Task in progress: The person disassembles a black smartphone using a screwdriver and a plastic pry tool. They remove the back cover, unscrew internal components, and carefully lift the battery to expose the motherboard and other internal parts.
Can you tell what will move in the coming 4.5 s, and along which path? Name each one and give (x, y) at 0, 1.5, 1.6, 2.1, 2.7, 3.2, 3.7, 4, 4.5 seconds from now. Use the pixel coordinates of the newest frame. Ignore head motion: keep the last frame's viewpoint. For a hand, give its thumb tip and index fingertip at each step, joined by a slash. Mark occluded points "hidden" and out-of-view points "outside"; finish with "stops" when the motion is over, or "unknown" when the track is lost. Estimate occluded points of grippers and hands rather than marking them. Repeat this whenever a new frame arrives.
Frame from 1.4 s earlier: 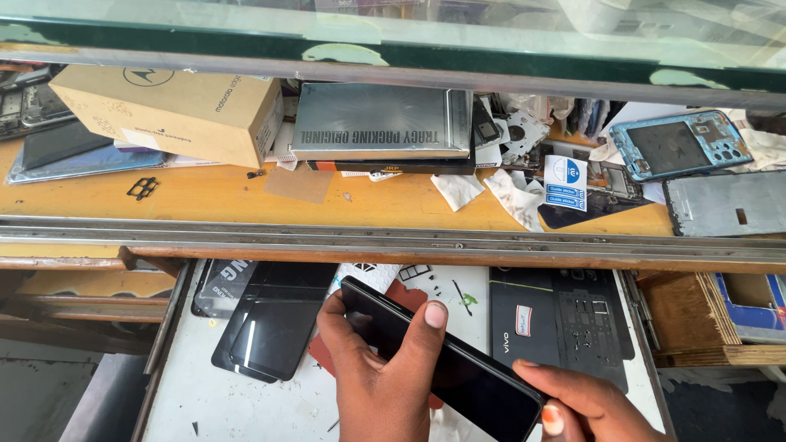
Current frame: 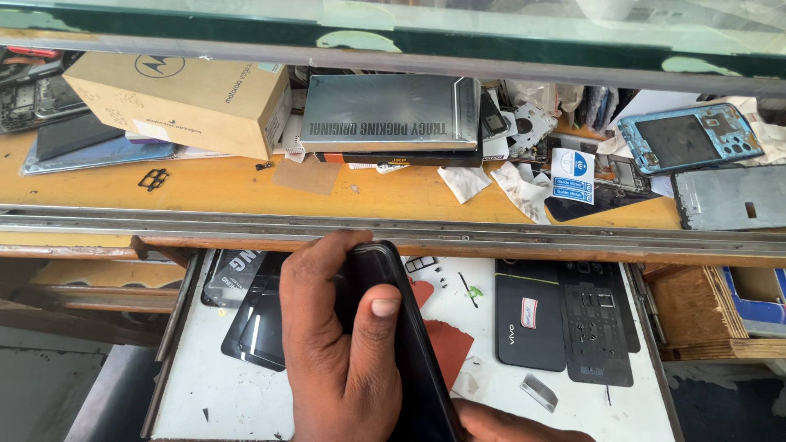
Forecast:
black smartphone: (395, 344) (366, 360) (372, 360) (437, 343) (441, 331) (434, 331) (416, 335) (408, 333) (405, 332)
small flat grey pry tool: (538, 392) (535, 385) (541, 390) (527, 394) hidden hidden hidden hidden (546, 419)
left hand: (387, 286)/(361, 241) (291, 285)/(360, 257) (292, 276)/(379, 263) (351, 282)/(410, 294) (409, 287)/(394, 247) (384, 280)/(402, 254) (355, 276)/(402, 285) (352, 283)/(392, 288) (362, 278)/(375, 255)
right hand: (473, 437)/(465, 400) (540, 409)/(555, 405) (546, 410)/(565, 402) (538, 417)/(546, 410) (548, 418)/(547, 387) (546, 419)/(564, 401) (576, 415)/(570, 395) (598, 411)/(567, 402) (551, 394)/(535, 395)

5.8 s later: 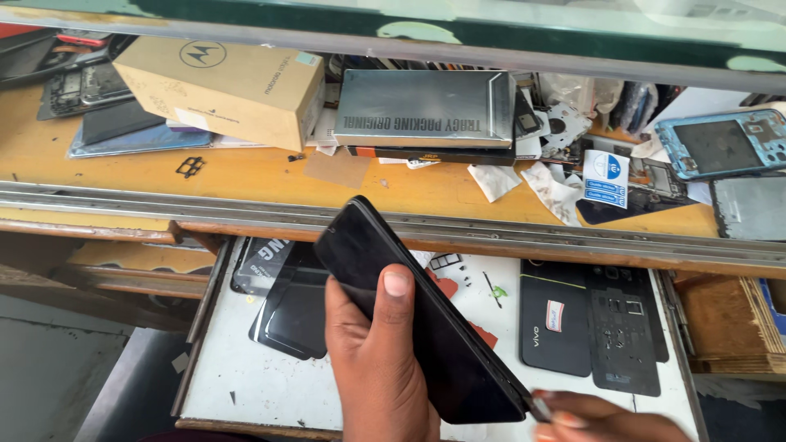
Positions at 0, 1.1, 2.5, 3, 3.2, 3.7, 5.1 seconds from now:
black smartphone: (424, 317) (473, 341) (456, 355) (447, 343) (449, 339) (468, 345) (442, 340)
left hand: (396, 267)/(386, 256) (456, 290)/(450, 261) (402, 293)/(488, 285) (385, 282)/(461, 263) (402, 283)/(460, 261) (452, 297)/(497, 308) (369, 289)/(431, 270)
right hand: (565, 398)/(559, 378) (541, 392)/(541, 371) (594, 375)/(595, 353) (503, 427)/(498, 419) (517, 427)/(501, 410) (501, 440)/(479, 429) (541, 357)/(536, 338)

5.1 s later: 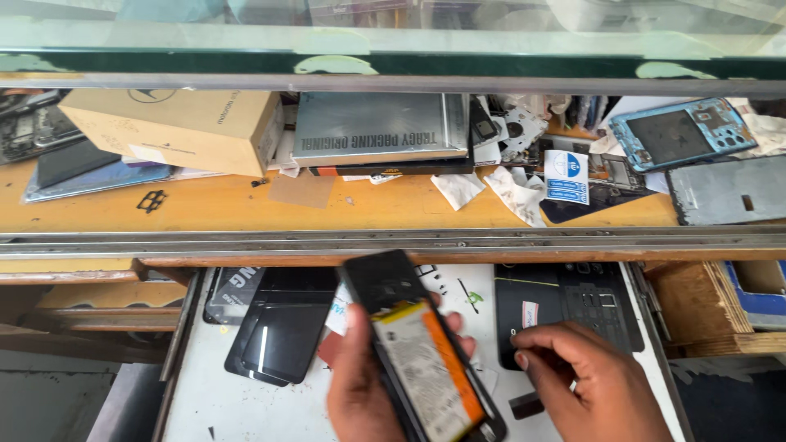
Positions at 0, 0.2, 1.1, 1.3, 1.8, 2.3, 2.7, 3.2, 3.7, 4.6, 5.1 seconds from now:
black smartphone: (420, 354) (469, 368) (503, 384) (504, 385) (508, 386) (507, 383) (512, 383) (517, 366) (521, 363) (553, 393) (573, 404)
left hand: (342, 310)/(406, 283) (417, 307)/(452, 295) (487, 318)/(510, 318) (479, 313)/(488, 325) (494, 328)/(530, 333) (478, 324)/(522, 336) (512, 342)/(534, 344) (557, 414)/(490, 308) (549, 407)/(481, 300) (533, 410)/(532, 330) (536, 404)/(549, 331)
right hand: (525, 358)/(519, 340) (531, 357)/(528, 331) (521, 368)/(528, 318) (520, 367)/(526, 315) (536, 374)/(541, 292) (533, 365)/(559, 320) (546, 376)/(558, 310) (584, 358)/(567, 327) (582, 360)/(563, 332) (584, 370)/(572, 338) (616, 343)/(588, 339)

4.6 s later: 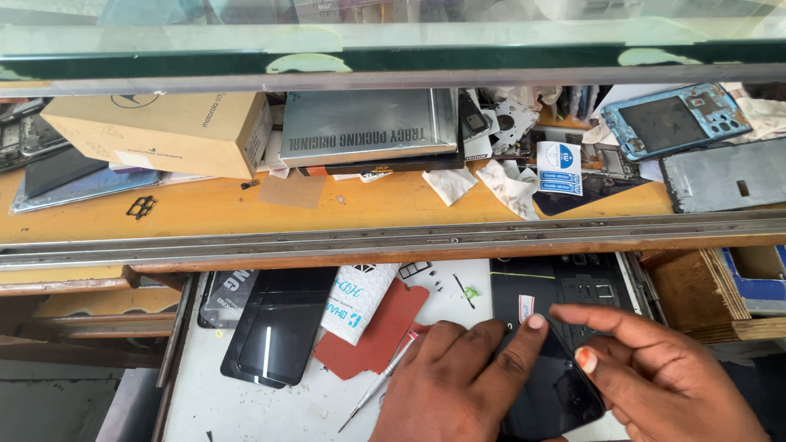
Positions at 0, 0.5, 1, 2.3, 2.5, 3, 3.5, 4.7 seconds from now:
black smartphone: (553, 387) (573, 397) (517, 394) (546, 406) (553, 417) (557, 423) (535, 406) (449, 383)
left hand: (532, 405)/(530, 324) (535, 399)/(546, 325) (511, 346)/(533, 378) (537, 404)/(533, 394) (538, 412)/(539, 403) (538, 414)/(552, 404) (516, 380)/(545, 352) (387, 343)/(473, 322)
right hand: (584, 362)/(572, 330) (615, 334)/(588, 331) (572, 397)/(564, 322) (549, 421)/(579, 382) (552, 431)/(576, 391) (554, 427)/(581, 404) (556, 433)/(565, 365) (606, 383)/(606, 319)

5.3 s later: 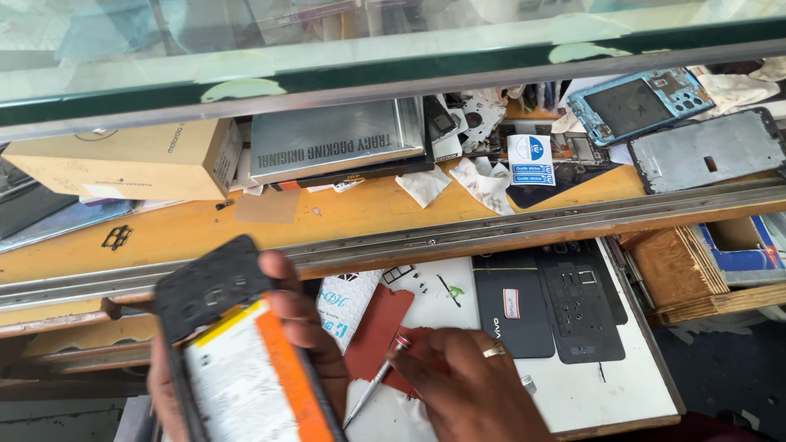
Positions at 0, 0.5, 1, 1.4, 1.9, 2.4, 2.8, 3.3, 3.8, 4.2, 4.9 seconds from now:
black smartphone: (246, 362) (405, 380) (437, 373) (463, 382) (468, 386) (472, 386) (478, 389) (500, 398) (494, 398) (496, 399) (512, 402)
silver screwdriver with red cap: (377, 378) (497, 332) (618, 286) (613, 319) (613, 321) (618, 323) (621, 323) (643, 346) (643, 362) (638, 348) (638, 336)
left hand: (146, 321)/(247, 243) (322, 326)/(383, 298) (370, 333)/(429, 272) (415, 337)/(463, 288) (429, 341)/(477, 289) (428, 342)/(479, 292) (442, 350)/(484, 295) (471, 363)/(507, 318) (459, 351)/(508, 342) (460, 362)/(506, 325) (477, 359)/(520, 327)
right hand: (422, 387)/(402, 361) (444, 373)/(432, 338) (693, 311)/(670, 292) (694, 326)/(684, 297) (693, 312)/(674, 298) (715, 327)/(689, 322) (711, 325)/(692, 319) (686, 328)/(655, 312) (657, 338)/(617, 324) (636, 351)/(616, 334) (629, 312)/(627, 295)

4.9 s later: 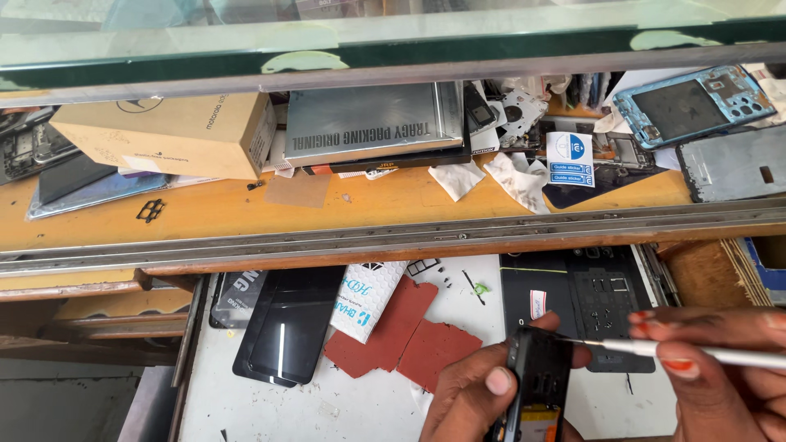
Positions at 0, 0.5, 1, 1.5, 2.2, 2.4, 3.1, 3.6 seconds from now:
black smartphone: (537, 408) (523, 399) (523, 399) stops
silver screwdriver with red cap: (682, 352) (674, 331) (669, 334) (664, 326) (658, 319) (660, 320) (653, 322) (658, 328)
left hand: (505, 361)/(547, 332) (490, 352)/(530, 320) (493, 350)/(532, 320) (495, 352)/(525, 320) (494, 352)/(527, 322) (497, 352)/(531, 322) (512, 357)/(536, 316) (506, 353)/(527, 317)
right hand: (669, 326)/(667, 308) (655, 327)/(717, 275) (652, 328)/(727, 273) (655, 330)/(716, 268) (639, 323)/(712, 260) (638, 315)/(715, 251) (644, 332)/(707, 269) (629, 322)/(720, 255)

